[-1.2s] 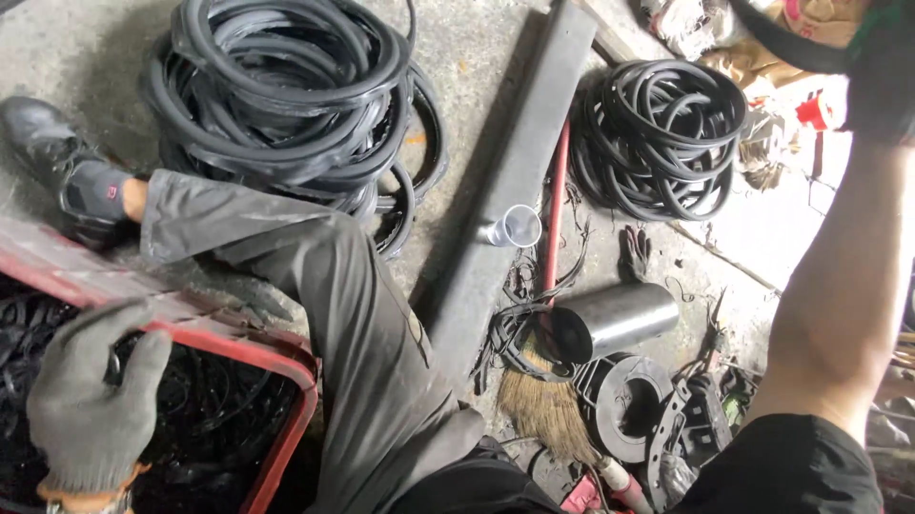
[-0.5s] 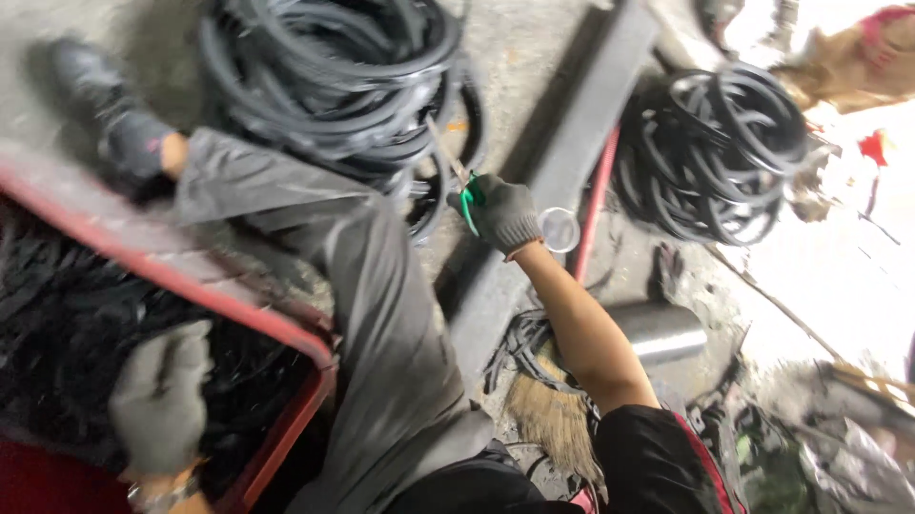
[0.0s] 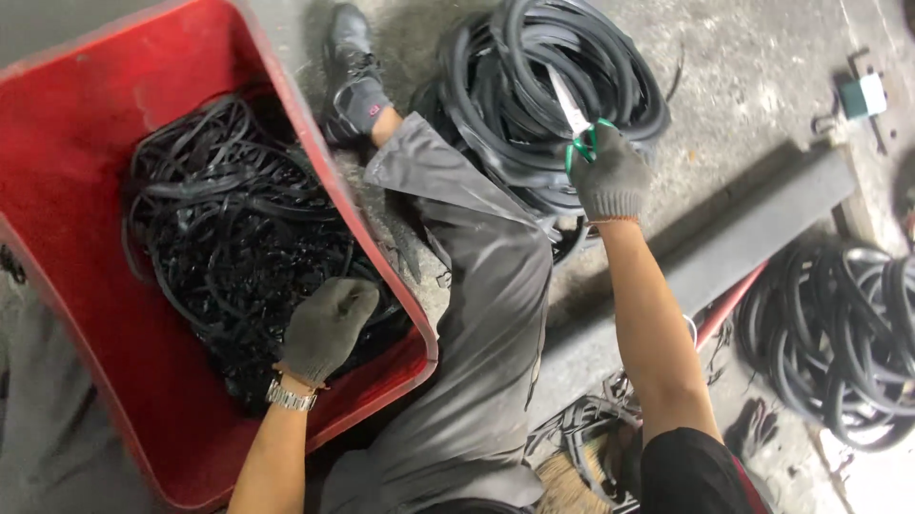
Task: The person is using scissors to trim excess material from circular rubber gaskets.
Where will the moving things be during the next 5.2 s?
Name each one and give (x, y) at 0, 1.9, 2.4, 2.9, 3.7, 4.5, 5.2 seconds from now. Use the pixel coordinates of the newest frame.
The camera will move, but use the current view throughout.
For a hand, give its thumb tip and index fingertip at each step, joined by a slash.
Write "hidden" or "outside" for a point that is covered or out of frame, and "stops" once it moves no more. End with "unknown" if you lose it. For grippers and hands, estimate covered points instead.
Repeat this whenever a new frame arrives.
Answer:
green-handled scissors: (579, 128) hidden (787, 275) (320, 218) (310, 166) (295, 253) (369, 122)
black rubber ring gasket: (579, 69) hidden (400, 78) (208, 254) (153, 255) (170, 276) (223, 240)
left hand: (374, 295)/(369, 292) (364, 279)/(359, 284) (236, 105)/(198, 156) (259, 240)/(256, 261) (185, 471)/(161, 483) (247, 239)/(236, 239) (163, 434)/(162, 428)

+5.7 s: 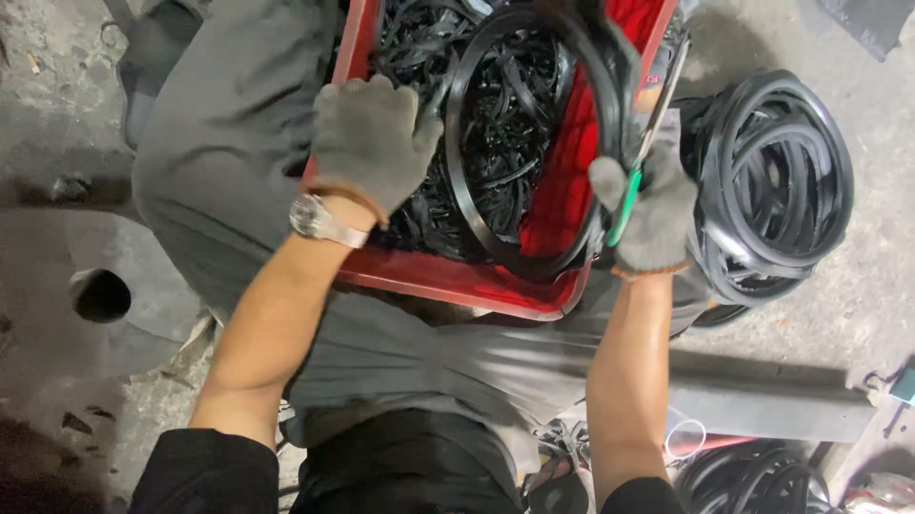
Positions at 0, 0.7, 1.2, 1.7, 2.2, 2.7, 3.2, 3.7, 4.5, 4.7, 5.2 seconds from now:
green-handled scissors: (639, 160) (574, 234) (702, 277) (525, 233) (541, 224) (552, 202) (562, 192) (549, 151) (665, 244) (654, 260) (682, 320)
black rubber ring gasket: (536, 140) (513, 228) (563, 160) (507, 170) (486, 153) (495, 142) (492, 152) (469, 136) (531, 223) (534, 233) (537, 234)
left hand: (436, 123)/(403, 114) (523, 199)/(524, 182) (565, 157)/(535, 136) (491, 157)/(498, 173) (495, 180)/(490, 175) (507, 209)/(493, 196) (490, 219)/(482, 241) (406, 192)/(417, 236) (515, 123)/(498, 42) (549, 142)/(540, 125) (470, 1)/(475, 6)
right hand: (592, 161)/(620, 146) (539, 257)/(538, 230) (690, 259)/(674, 259) (485, 247)/(497, 225) (500, 241)/(508, 220) (516, 213)/(512, 210) (525, 198)/(523, 208) (502, 162)/(502, 163) (623, 264)/(635, 227) (607, 288)/(606, 250) (583, 303)/(585, 273)

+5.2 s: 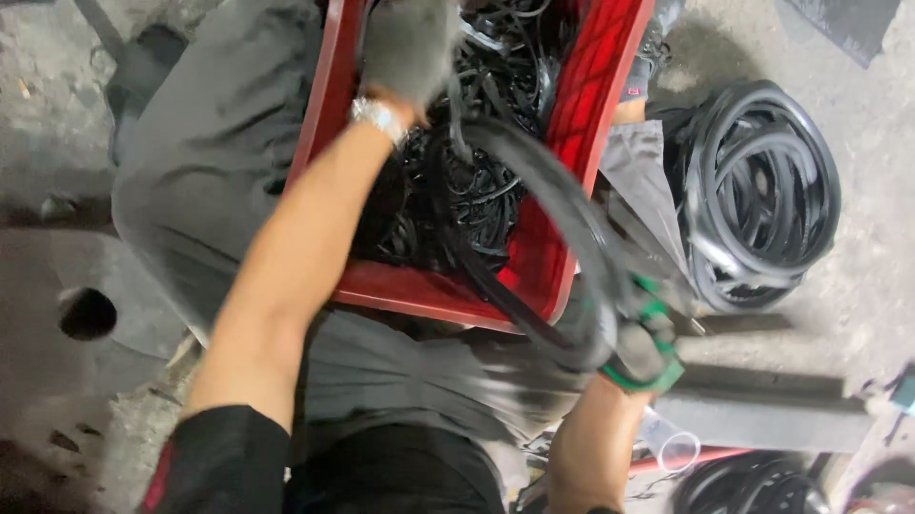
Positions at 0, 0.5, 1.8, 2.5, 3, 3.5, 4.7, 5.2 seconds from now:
green-handled scissors: (672, 326) (768, 432) (603, 264) (611, 281) (619, 338) (645, 364) (609, 313) (615, 337)
black rubber ring gasket: (526, 240) (595, 289) (473, 206) (475, 198) (497, 230) (517, 250) (528, 254) (515, 227)
right hand: (572, 309)/(575, 278) (584, 279)/(573, 259) (576, 265)/(533, 256) (564, 283)/(550, 274) (590, 335)/(578, 318) (621, 365)/(583, 353) (566, 320)/(552, 289) (565, 328)/(562, 301)

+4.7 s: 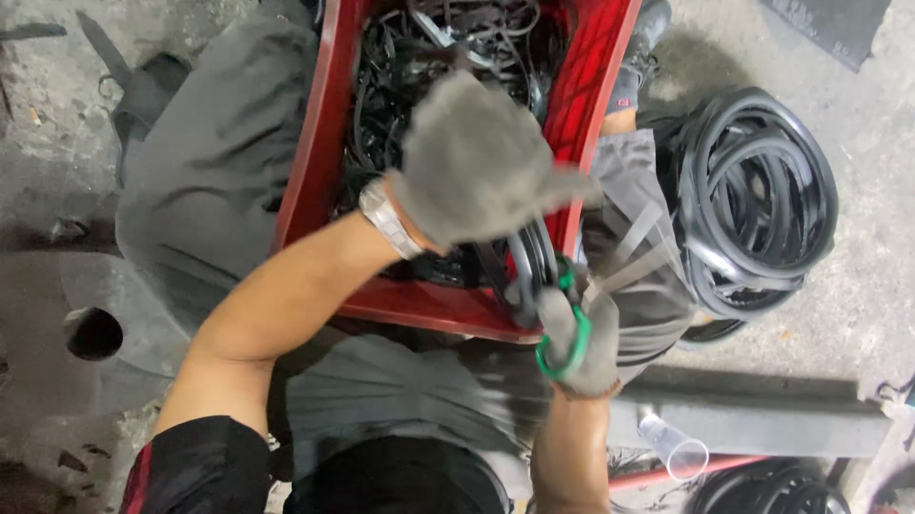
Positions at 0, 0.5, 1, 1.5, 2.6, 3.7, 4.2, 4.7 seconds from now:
green-handled scissors: (593, 293) (601, 317) (670, 325) (625, 350) (553, 299) (539, 295) stops
black rubber ring gasket: (508, 236) (499, 214) (563, 233) (537, 224) (476, 158) (481, 171) stops
left hand: (588, 195)/(500, 182) (472, 51)/(467, 51) (458, 44)/(427, 53) (507, 110)/(549, 141) (483, 148)/(539, 138) (488, 149)/(549, 143) (488, 144)/(543, 138) (486, 144)/(541, 137)
right hand: (549, 300)/(538, 272) (552, 310)/(549, 286) (650, 332)/(610, 316) (592, 358)/(571, 334) (530, 322)/(559, 313) (525, 318)/(552, 296) stops

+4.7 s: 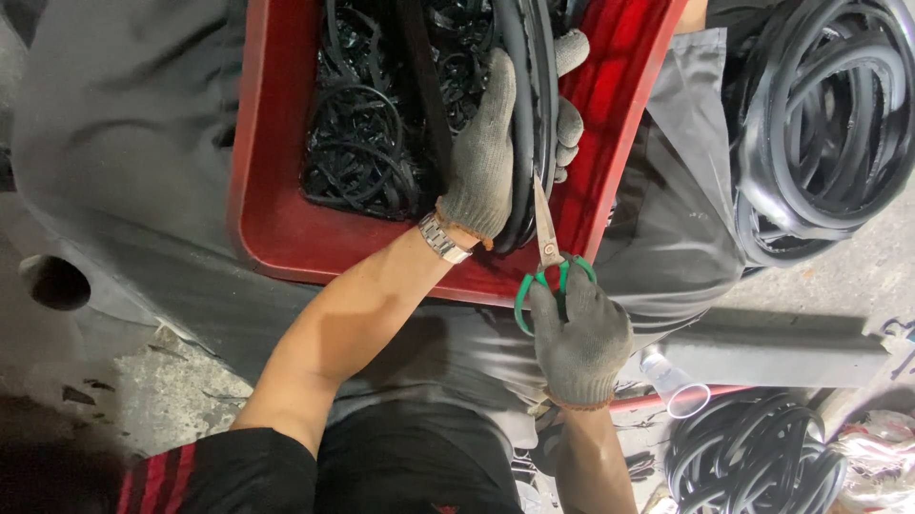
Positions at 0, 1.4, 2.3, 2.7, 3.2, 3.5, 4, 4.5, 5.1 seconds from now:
green-handled scissors: (549, 254) (563, 235) (554, 258) (554, 249) (554, 240) (553, 231) (639, 175) (582, 239) (546, 234)
black rubber ring gasket: (486, 100) (495, 103) (486, 103) (484, 103) (486, 104) (485, 104) (485, 107) (481, 101) (462, 99)
left hand: (496, 63)/(576, 48) (507, 61)/(595, 48) (488, 75)/(586, 71) (501, 81)/(585, 80) (500, 83)/(582, 82) (499, 83)/(582, 83) (471, 70)/(576, 109) (433, 28)/(551, 57) (412, 25)/(529, 77)
right hand: (532, 283)/(565, 258) (542, 263)/(581, 244) (537, 285)/(573, 260) (537, 274)/(578, 253) (533, 271)/(565, 252) (534, 260)/(572, 241) (648, 210)/(604, 197) (586, 258)/(566, 254) (543, 259)/(568, 248)

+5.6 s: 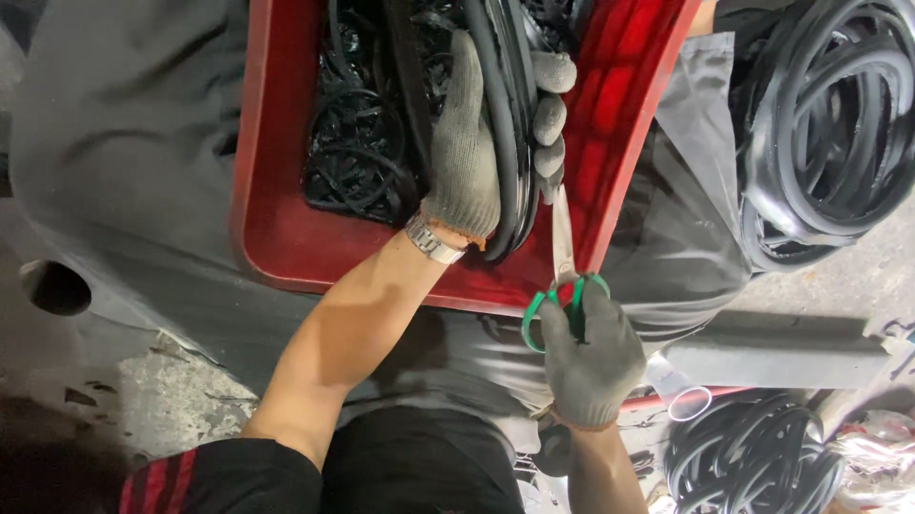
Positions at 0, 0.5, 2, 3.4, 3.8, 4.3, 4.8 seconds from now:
green-handled scissors: (565, 274) (535, 265) (535, 247) (628, 227) (547, 264) (539, 273) (537, 264)
left hand: (448, 38)/(559, 74) (437, 43)/(544, 67) (454, 44)/(553, 77) (461, 58)/(563, 98) (435, 40)/(551, 40) (451, 53)/(550, 53) (452, 44)/(548, 41)
right hand: (547, 299)/(575, 283) (519, 294)/(558, 276) (525, 283)/(534, 266) (601, 261)/(586, 245) (546, 294)/(556, 271) (524, 304)/(565, 284) (520, 296)/(560, 281)

